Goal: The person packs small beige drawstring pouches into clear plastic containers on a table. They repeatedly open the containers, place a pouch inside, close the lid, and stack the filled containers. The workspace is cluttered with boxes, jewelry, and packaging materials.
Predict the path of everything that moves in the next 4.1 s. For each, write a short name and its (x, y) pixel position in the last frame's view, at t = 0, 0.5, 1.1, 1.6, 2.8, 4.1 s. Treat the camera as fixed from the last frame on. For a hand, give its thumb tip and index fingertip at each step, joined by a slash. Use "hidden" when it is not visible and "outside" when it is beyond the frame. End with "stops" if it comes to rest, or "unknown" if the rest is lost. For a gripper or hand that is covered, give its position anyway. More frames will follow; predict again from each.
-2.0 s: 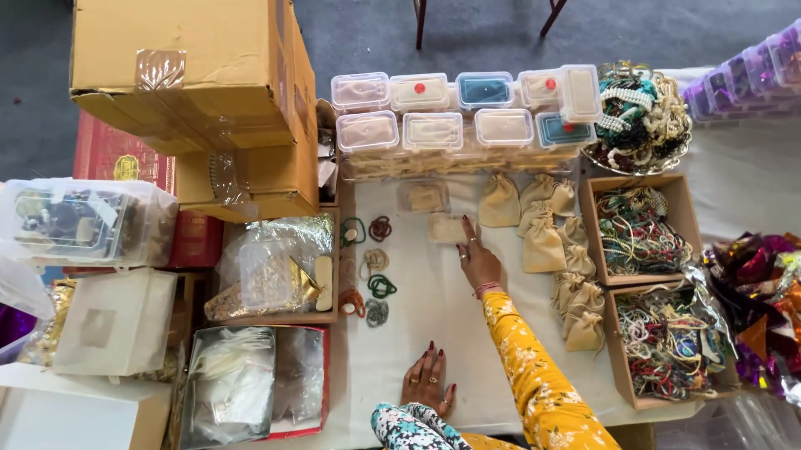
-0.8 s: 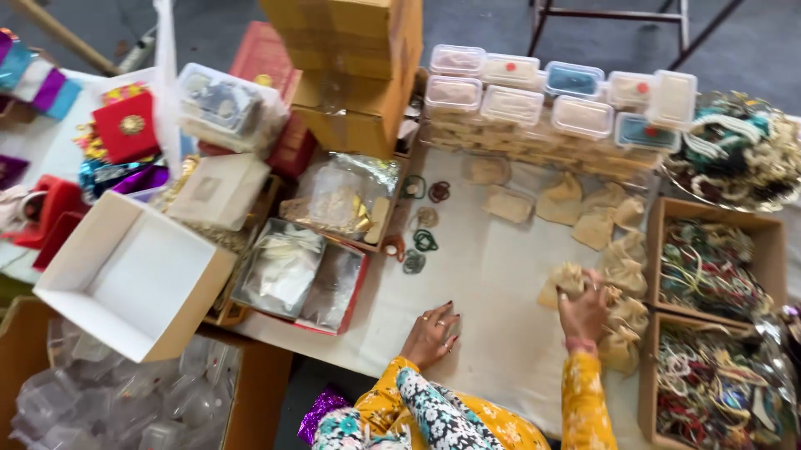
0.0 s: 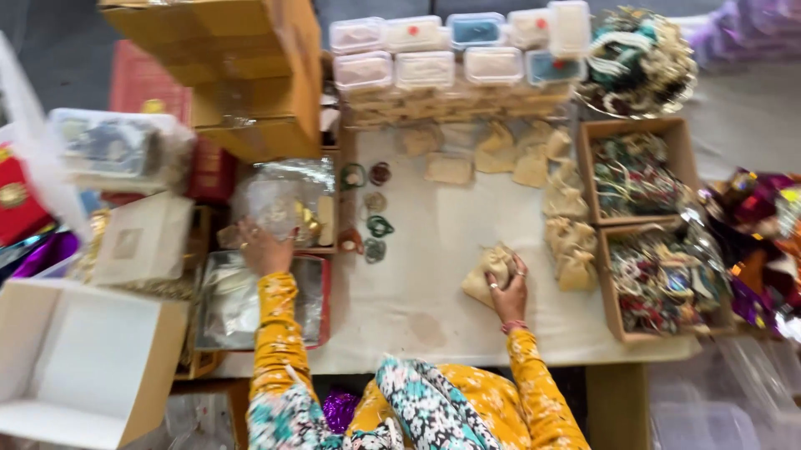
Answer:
beige drawstring pouch: (488, 275) (491, 281) (488, 279) (489, 280) (495, 260) (496, 283)
clear lidded plastic container: (270, 210) (271, 212) (427, 285) (410, 275) (289, 212) (289, 212)
left hand: (295, 229)/(245, 216) (297, 229)/(243, 218) (433, 315)/(402, 276) (421, 310)/(387, 271) outside outside/(227, 436)
right hand: (489, 272)/(516, 254) (495, 276)/(517, 258) (480, 281)/(502, 252) (482, 279)/(502, 253) (499, 254)/(531, 244) (486, 331)/(520, 322)

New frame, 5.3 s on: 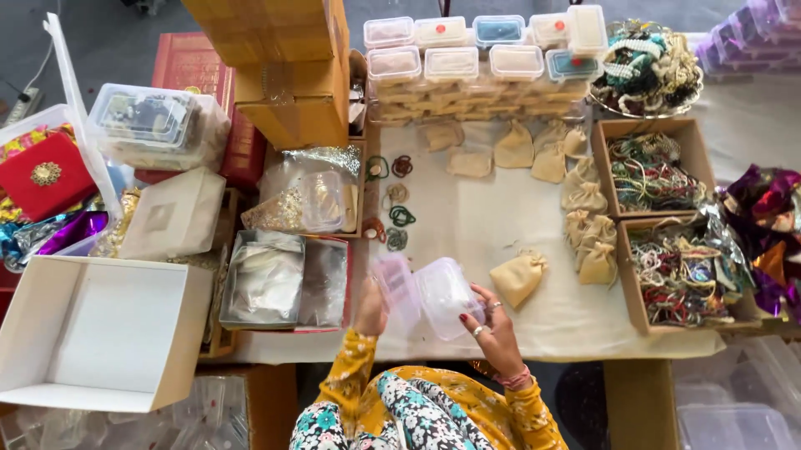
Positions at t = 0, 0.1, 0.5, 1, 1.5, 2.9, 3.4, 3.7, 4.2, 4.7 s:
small clear hinged plastic container: (396, 288) (385, 250) (434, 248) (450, 240) stops
larger clear lidded plastic container: (448, 297) (465, 296) (497, 264) (444, 281) (261, 395) hidden hidden hidden hidden hidden
small clear hinged plastic container: hidden hidden hidden hidden hidden hidden hidden hidden (402, 256) (471, 255)
left hand: (383, 270)/(396, 260) (375, 250)/(383, 241) (426, 249)/(421, 244) (444, 289)/(421, 269) (248, 409)/(248, 392) unknown
right hand: (463, 318)/(470, 287) (482, 312)/(488, 286) (516, 278)/(521, 260) (470, 293)/(470, 270) (439, 297)/(435, 282) (443, 310)/(457, 287) (441, 293)/(452, 268) (449, 281)/(459, 258) (465, 274)/(465, 255) (478, 279)/(487, 256)

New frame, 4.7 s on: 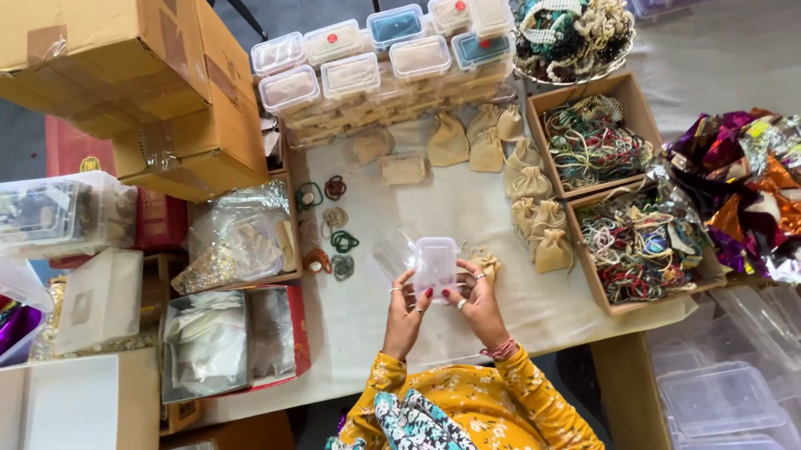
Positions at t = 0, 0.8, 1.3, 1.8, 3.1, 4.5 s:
beige drawstring pouch: (481, 266) (481, 266) (481, 266) (481, 266) (481, 266) (438, 318)
small clear hinged plastic container: (436, 266) (414, 278) (441, 319) (443, 307) (436, 305) (399, 269)
left hand: (429, 293)/(419, 275) (426, 293)/(394, 261) (432, 345)/(407, 293) (447, 353)/(415, 288) (427, 321)/(423, 291) (442, 328)/(442, 313)
right hand: (447, 291)/(453, 263) (444, 299)/(443, 284) (465, 282)/(464, 278) (463, 287)/(456, 284) (455, 289)/(447, 284) (441, 324)/(439, 295)

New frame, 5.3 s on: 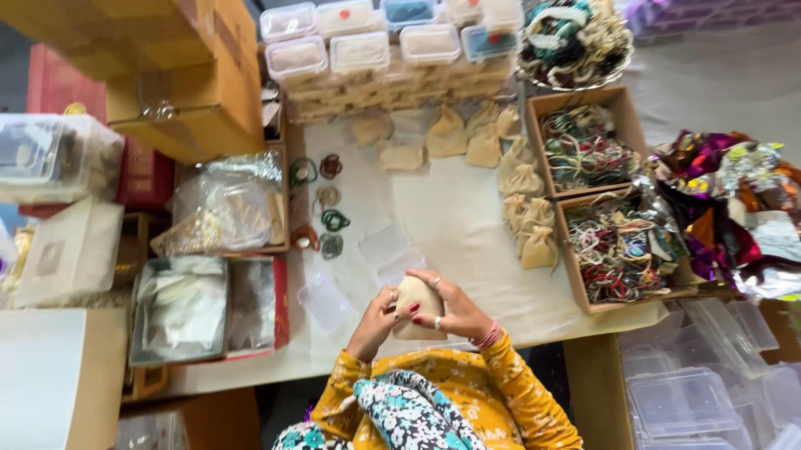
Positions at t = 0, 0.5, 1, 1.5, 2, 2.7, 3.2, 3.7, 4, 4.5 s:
beige drawstring pouch: (418, 306) (417, 291) (421, 257) (401, 268) (405, 274) (408, 282) stops
small clear hinged plastic container: (392, 254) (392, 254) (392, 254) (396, 262) (408, 264) (408, 269) (411, 268) (408, 267) (406, 280) (409, 280)
left hand: (411, 307)/(415, 295) (407, 293)/(401, 284) (388, 283)/(373, 265) (395, 295)/(383, 285) (395, 296)/(385, 265) (407, 300)/(400, 277) (409, 299)/(405, 274) (409, 299)/(397, 272) (404, 291)/(365, 262) (395, 306)/(390, 272)
right hand: (414, 317)/(409, 272) (413, 301)/(416, 270) (429, 267)/(431, 247) (414, 273)/(415, 257) (421, 271)/(418, 266) (418, 273)/(423, 267) (425, 265)/(430, 253) (417, 276)/(423, 255) (422, 281)/(421, 255) (432, 284)/(419, 264)

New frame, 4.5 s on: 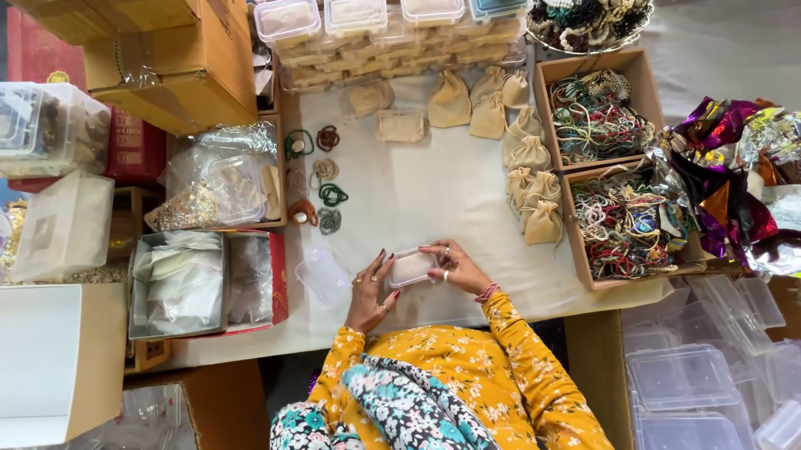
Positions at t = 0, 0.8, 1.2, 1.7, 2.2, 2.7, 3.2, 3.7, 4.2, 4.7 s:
small clear hinged plastic container: (412, 266) (412, 270) (419, 267) (422, 267) (421, 268) (422, 269) (426, 269) (428, 272) (423, 270) (415, 278)
left hand: (397, 294)/(391, 259) (414, 291)/(396, 261) (422, 284)/(414, 256) (423, 276)/(416, 255) (426, 294)/(415, 257) (426, 284)/(413, 244) (425, 289)/(417, 246) (421, 290)/(420, 249) (423, 284)/(418, 256) (418, 291)/(415, 262)
right hand: (435, 272)/(422, 251) (426, 292)/(420, 255) (429, 289)/(421, 254) (430, 283)/(421, 254) (429, 282)/(421, 254) (429, 285)/(421, 258) (427, 283)/(423, 254) (427, 289)/(425, 255) (427, 293)/(424, 255) (426, 289)/(427, 268)

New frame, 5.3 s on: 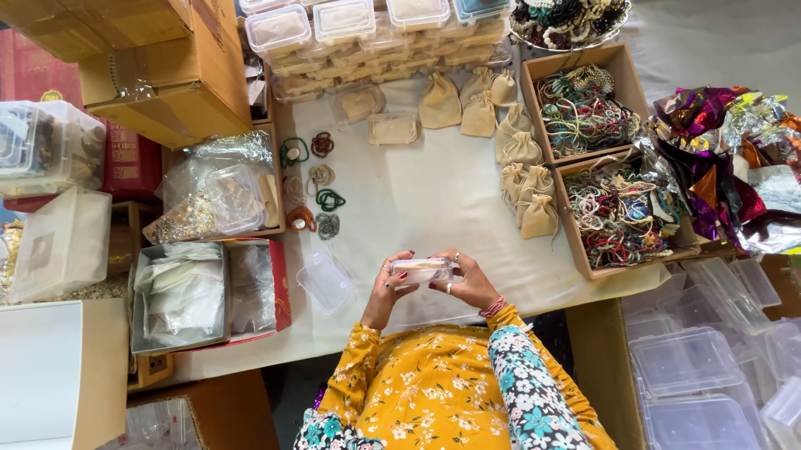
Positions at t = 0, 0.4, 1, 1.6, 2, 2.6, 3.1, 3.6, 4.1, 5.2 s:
left hand: (401, 274)/(407, 254) (399, 271)/(407, 260) (396, 274)/(401, 266) (398, 275)/(403, 263) (399, 277)/(404, 264) (394, 277)/(400, 261) (392, 276)/(404, 262) (418, 278)/(407, 267) (408, 280)/(402, 269) (423, 283)/(414, 263)

